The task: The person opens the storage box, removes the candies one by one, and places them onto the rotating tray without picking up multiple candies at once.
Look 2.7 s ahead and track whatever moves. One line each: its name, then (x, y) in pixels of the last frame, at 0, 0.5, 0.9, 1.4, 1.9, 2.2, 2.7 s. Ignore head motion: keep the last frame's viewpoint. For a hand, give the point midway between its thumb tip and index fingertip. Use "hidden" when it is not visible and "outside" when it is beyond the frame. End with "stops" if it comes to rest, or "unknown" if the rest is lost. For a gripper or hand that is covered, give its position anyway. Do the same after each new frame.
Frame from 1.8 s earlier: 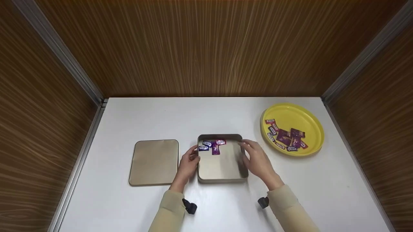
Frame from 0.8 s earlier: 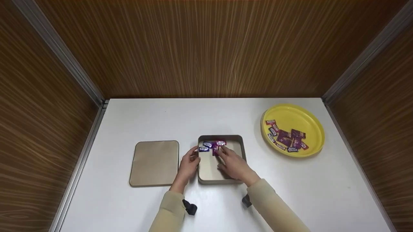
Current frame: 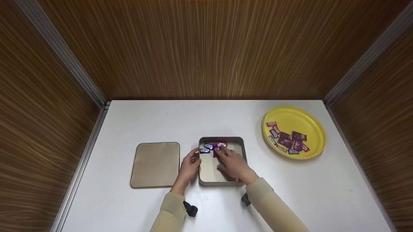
small red candy with white label: (221, 144) (224, 146) (222, 150) (224, 153) (226, 155) (227, 157) (235, 151)
right hand: (220, 156) (221, 156) (224, 158) (228, 162) (232, 160) (230, 157) (242, 153)

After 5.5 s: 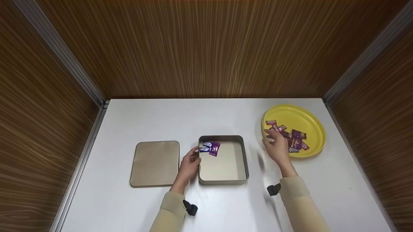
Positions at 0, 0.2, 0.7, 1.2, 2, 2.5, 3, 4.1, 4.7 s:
purple candy packet: (214, 150) (214, 150) (214, 150) (214, 150) (215, 148) (218, 153) (222, 155) (222, 158) (223, 159)
right hand: (268, 133) (260, 135) (239, 145) (223, 155) (217, 156) (220, 157) (227, 156) stops

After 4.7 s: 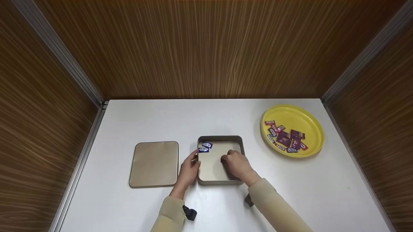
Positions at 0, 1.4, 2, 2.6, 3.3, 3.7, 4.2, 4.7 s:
purple candy packet: (223, 160) (243, 151) (267, 143) (294, 141) (303, 143) (305, 143) stops
right hand: (228, 157) (244, 149) (269, 143) (296, 140) (309, 138) (297, 136) (263, 142) (235, 150)

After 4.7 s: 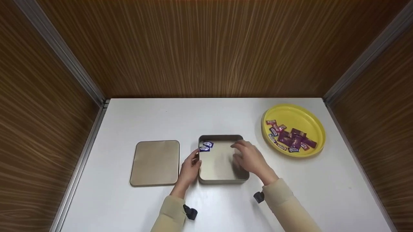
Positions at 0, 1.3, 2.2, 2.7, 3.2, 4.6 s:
small blue candy with white label: (205, 149) (203, 149) (211, 155) (214, 158) (216, 161) (224, 156)
right hand: (237, 149) (206, 160) (215, 160) (222, 158) (222, 160) (229, 158)

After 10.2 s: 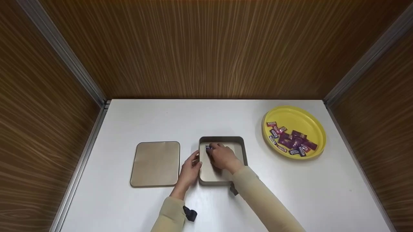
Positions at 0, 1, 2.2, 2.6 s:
small blue candy with white label: (208, 149) (212, 155) (238, 152) (257, 147)
right hand: (213, 152) (217, 154) (241, 151) (258, 143)

